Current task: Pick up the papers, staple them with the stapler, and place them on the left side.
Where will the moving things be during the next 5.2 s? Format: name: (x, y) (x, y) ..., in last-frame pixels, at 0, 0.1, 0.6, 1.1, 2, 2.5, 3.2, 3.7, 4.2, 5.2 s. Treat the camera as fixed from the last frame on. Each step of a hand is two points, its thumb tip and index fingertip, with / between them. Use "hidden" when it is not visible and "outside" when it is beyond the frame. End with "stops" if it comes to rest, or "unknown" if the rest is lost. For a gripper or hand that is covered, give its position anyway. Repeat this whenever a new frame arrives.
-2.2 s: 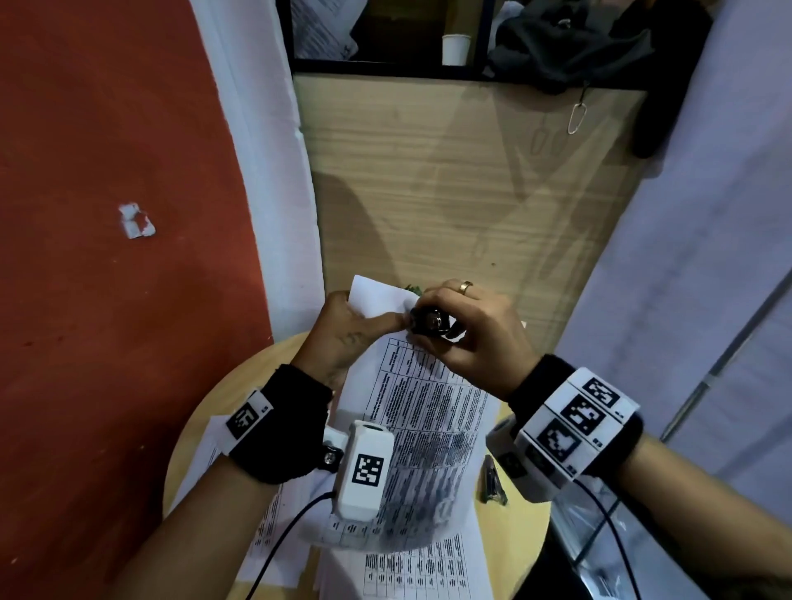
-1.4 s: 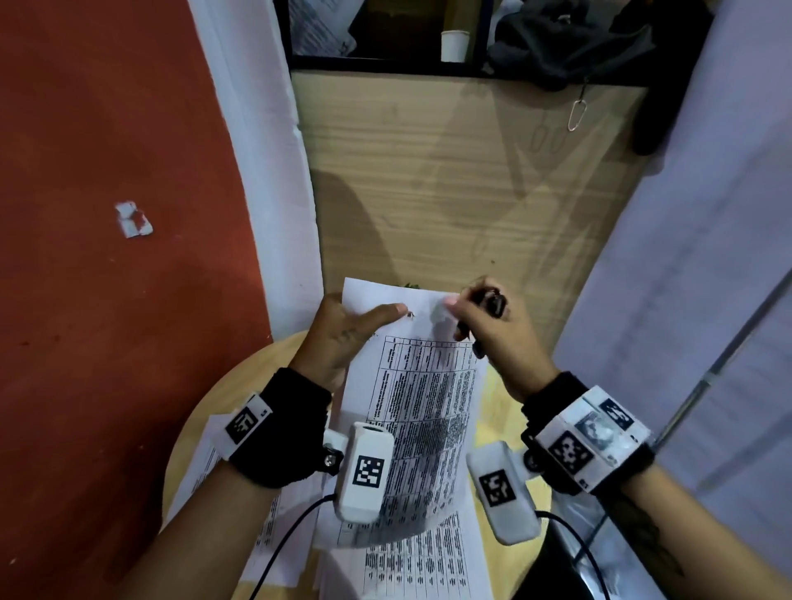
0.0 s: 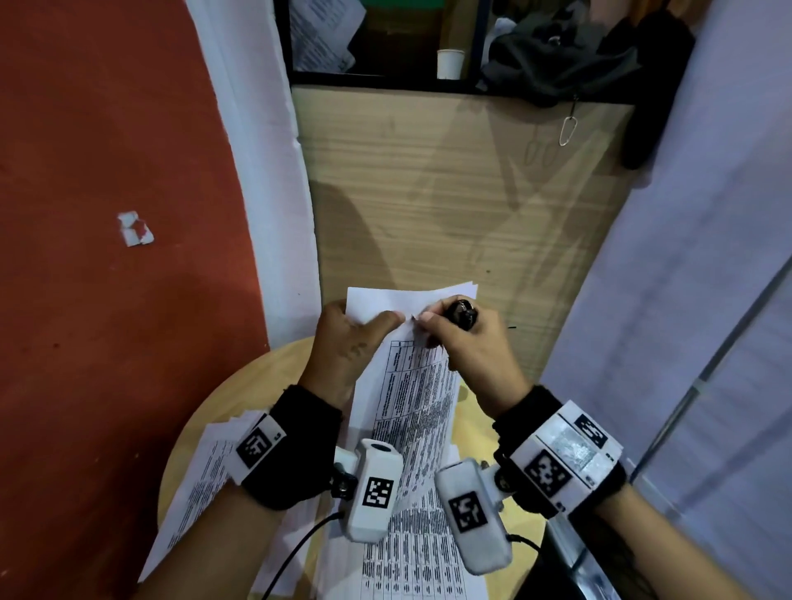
black and brown staple remover: (460, 314) (461, 315) (459, 323) (450, 326) (448, 325) (450, 322) (459, 313) (454, 312) (443, 314) (445, 322)
set of printed sheets: (403, 402) (404, 403) (406, 410) (411, 398) (398, 384) (406, 408) (409, 370) (412, 373) (407, 372) (412, 404)
left hand: (406, 310)/(391, 314) (410, 311)/(396, 315) (419, 328)/(410, 310) (420, 311)/(408, 306) (422, 310)/(403, 301) (415, 311)/(403, 310) (441, 322)/(424, 313) (440, 324)/(428, 314) (435, 316)/(409, 317) (416, 326)/(410, 313)
right hand: (419, 316)/(423, 322) (420, 315)/(427, 319) (417, 326)/(425, 334) (418, 322)/(417, 326) (413, 322)/(422, 298) (411, 324)/(413, 331) (425, 326)/(428, 335) (427, 322)/(428, 333) (425, 320)/(440, 337) (423, 320)/(426, 330)

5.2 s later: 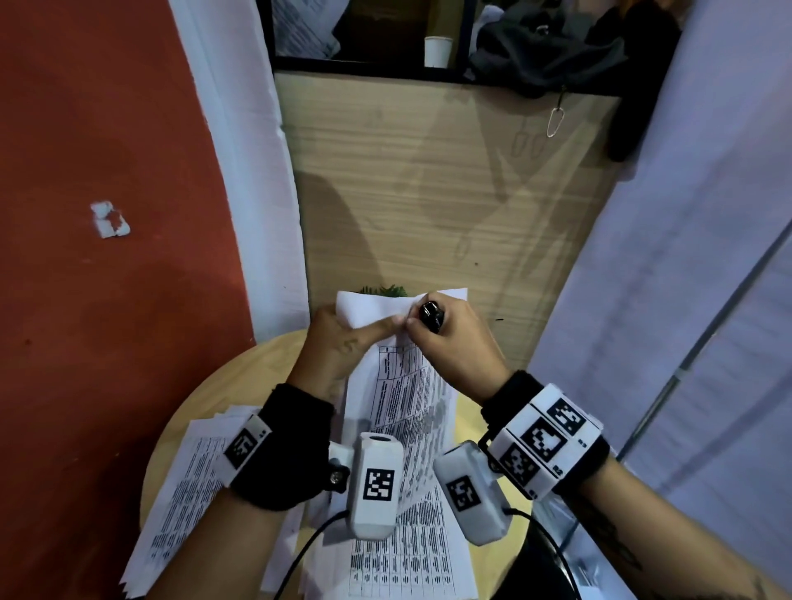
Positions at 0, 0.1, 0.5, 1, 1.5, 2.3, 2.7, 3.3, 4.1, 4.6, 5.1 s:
black and brown staple remover: (432, 315) (431, 316) (450, 350) (442, 355) (430, 383) (408, 547) (405, 546) (409, 545) (425, 365) (438, 323) (451, 296)
set of printed sheets: (398, 398) (395, 399) (378, 405) (346, 412) (309, 431) (233, 500) (186, 498) stops
set of printed sheets: (398, 554) (398, 554) (398, 554) (398, 554) (398, 554) (398, 554) (398, 554) (399, 514) (394, 416) (401, 391) (395, 382)
left hand: (403, 319)/(396, 306) (399, 317)/(391, 303) (385, 318)/(362, 302) (331, 325)/(327, 301) (247, 403)/(246, 379) (219, 445)/(180, 429) (372, 486)/(338, 450) (361, 474)/(349, 475) (362, 394)/(331, 394) (370, 337)/(362, 322) (380, 308)/(368, 307)
right hand: (410, 313)/(413, 323) (408, 314)/(413, 324) (436, 365)/(444, 374) (408, 359)/(412, 348) (406, 371)/(410, 366) (411, 550)/(406, 553) (413, 546)/(408, 553) (416, 545)/(405, 551) (421, 362)/(418, 360) (429, 323)/(424, 322) (405, 303)/(438, 297)

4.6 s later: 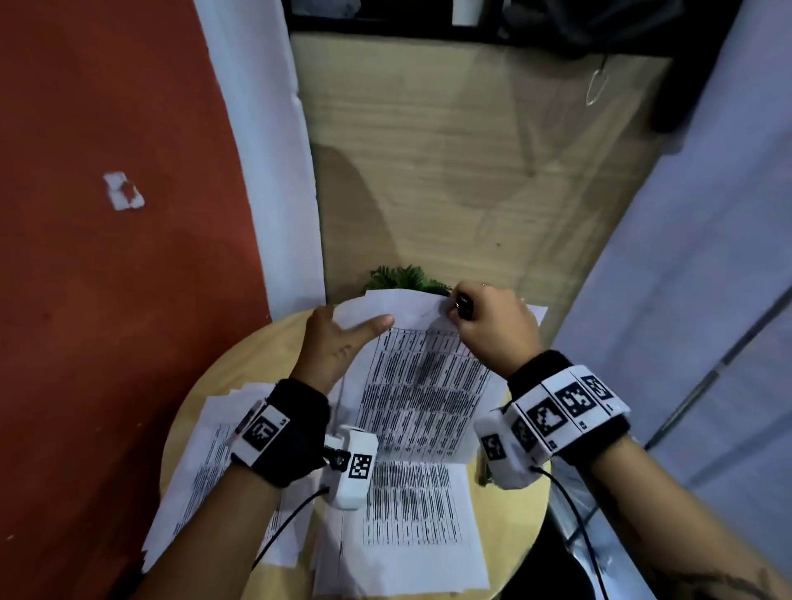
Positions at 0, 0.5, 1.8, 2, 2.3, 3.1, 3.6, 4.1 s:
black and brown staple remover: (463, 306) (481, 277) (424, 298) (427, 297) (430, 297) (439, 297) (440, 296) (459, 288)
set of printed sheets: (421, 377) (419, 371) (424, 407) (423, 407) (428, 415) (415, 405) (408, 408) (425, 404)
left hand: (389, 319)/(381, 302) (402, 288)/(389, 287) (412, 286)/(412, 269) (410, 284)/(415, 271) (401, 283)/(417, 275) (402, 290)/(406, 275) (409, 290)/(409, 275) (397, 293)/(393, 270)
right hand: (453, 306)/(447, 304) (429, 284)/(466, 278) (400, 314)/(407, 270) (402, 314)/(411, 272) (403, 313)/(411, 277) (404, 319)/(418, 279) (404, 316)/(421, 283) (421, 313)/(438, 276)

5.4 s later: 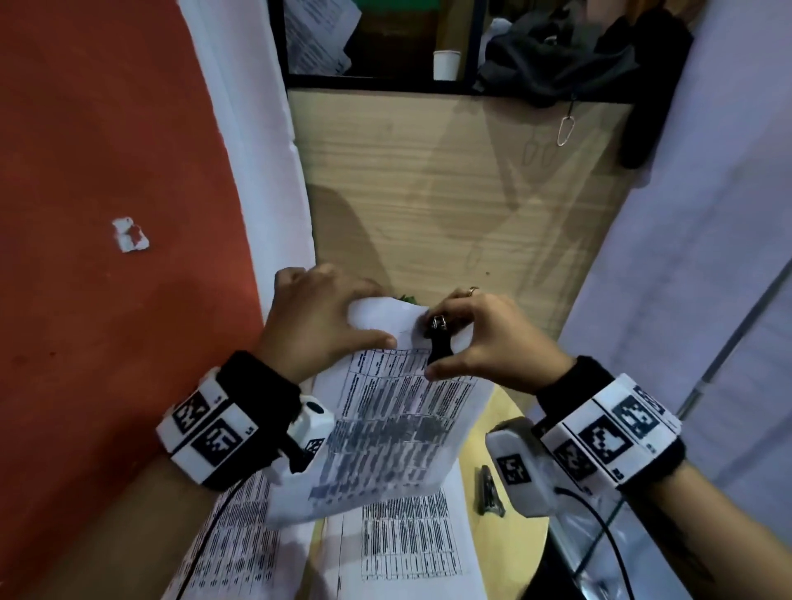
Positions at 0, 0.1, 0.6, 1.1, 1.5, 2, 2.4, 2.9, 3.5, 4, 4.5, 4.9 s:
black and brown staple remover: (439, 335) (445, 334) (454, 331) (442, 329) (442, 325) (448, 324) (454, 326) (473, 335) (463, 333) (473, 330) (468, 336) (465, 377)
set of printed sheets: (386, 414) (403, 402) (423, 402) (421, 420) (416, 422) (416, 437) (404, 433) (382, 419) (395, 431) (378, 431) (401, 423) (370, 424)
left hand: (407, 341)/(390, 292) (408, 331)/(395, 309) (421, 328)/(409, 332) (437, 323)/(411, 324) (439, 323)/(403, 325) (423, 323)/(408, 324) (421, 330)/(415, 332) (405, 332)/(403, 330) (409, 319)/(410, 324) (417, 323)/(414, 333) (398, 319)/(398, 328) (374, 322)/(368, 321)
right hand: (418, 377)/(416, 329) (421, 374)/(418, 323) (422, 368)/(431, 318) (418, 346)/(430, 302) (416, 347)/(427, 304) (416, 339)/(426, 311) (424, 342)/(432, 299) (431, 356)/(454, 328) (411, 325)/(413, 327) (425, 331)/(428, 337) (425, 333)/(423, 342) (451, 391)/(452, 393)

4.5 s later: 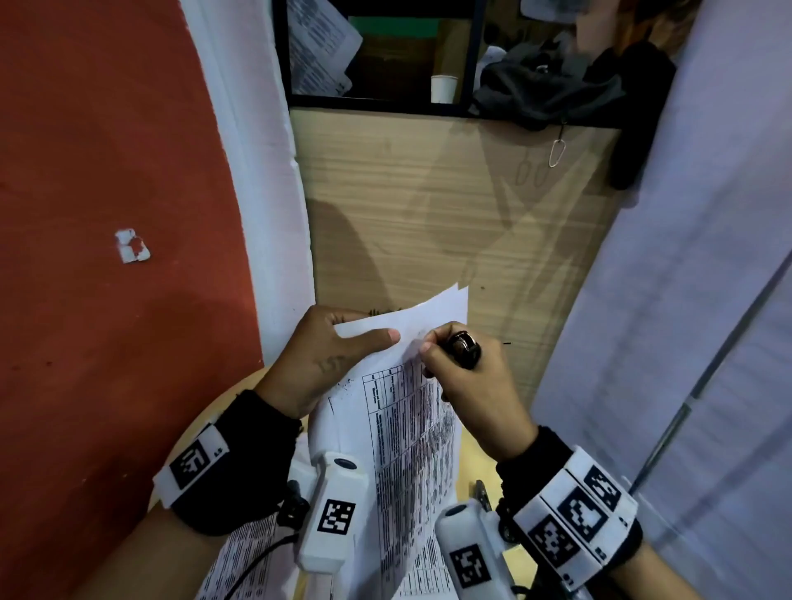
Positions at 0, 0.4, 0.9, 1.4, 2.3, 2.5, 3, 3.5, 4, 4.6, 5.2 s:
black and brown staple remover: (462, 349) (460, 389) (448, 371) (434, 382) (432, 571) (430, 572) (431, 571) (436, 568) (435, 416) (458, 377) (497, 310)
set of printed sheets: (396, 433) (365, 435) (346, 401) (339, 411) (237, 521) (191, 523) stops
set of printed sheets: (424, 572) (424, 572) (424, 572) (424, 572) (424, 572) (424, 572) (424, 572) (406, 426) (402, 423) (412, 413) (410, 390)
left hand: (395, 332)/(395, 341) (371, 335)/(365, 334) (349, 337)/(334, 325) (314, 404)/(299, 394) (223, 465)/(197, 447) (340, 493)/(325, 465) (365, 495)/(334, 494) (366, 512)/(349, 516) (377, 458)/(369, 456) (385, 368)/(361, 375) (383, 329)/(386, 326)
right hand: (421, 346)/(418, 355) (445, 403)/(447, 406) (414, 376)/(423, 372) (401, 386)/(410, 381) (432, 568)/(428, 560) (431, 568)/(427, 559) (432, 568)/(427, 557) (436, 565)/(429, 554) (425, 415)/(421, 401) (437, 360)/(431, 353) (463, 288)/(462, 292)

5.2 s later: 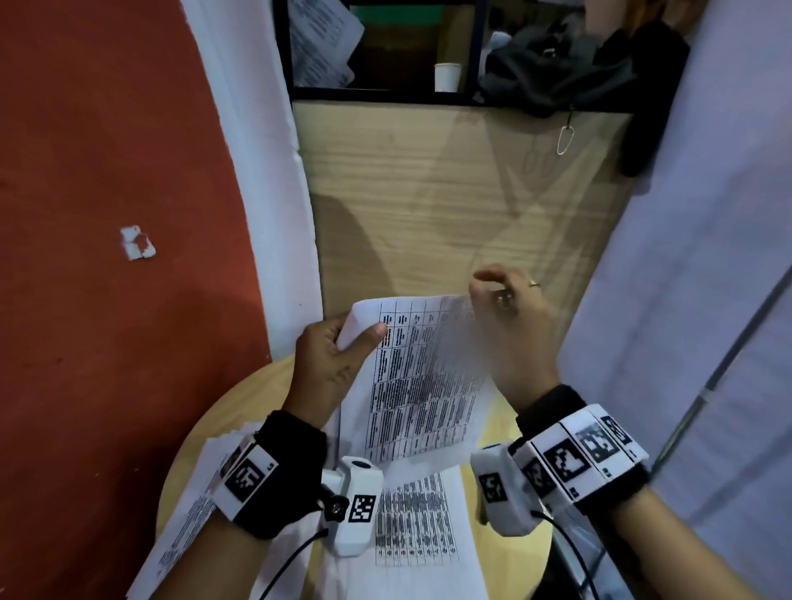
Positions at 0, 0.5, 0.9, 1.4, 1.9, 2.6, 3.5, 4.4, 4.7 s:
black and brown staple remover: (502, 301) (427, 322) (403, 333) (406, 332) (409, 334) (427, 327) (445, 358) (422, 337) (448, 332)
set of printed sheets: (415, 384) (413, 411) (415, 406) (410, 410) (409, 419) (415, 430) (399, 398) (396, 382) (397, 400)
left hand: (385, 321)/(389, 319) (383, 326)/(387, 319) (392, 324)/(392, 323) (393, 319)/(391, 309) (393, 317)/(389, 329) (399, 327)/(403, 313) (378, 324)/(367, 329) (405, 322)/(392, 297) (403, 319)/(387, 320)
right hand: (467, 278)/(466, 283) (387, 341)/(411, 300) (387, 351)/(388, 302) (389, 346)/(388, 307) (390, 340)/(389, 312) (397, 349)/(405, 304) (425, 374)/(433, 351) (401, 368)/(402, 321) (425, 365)/(425, 315)

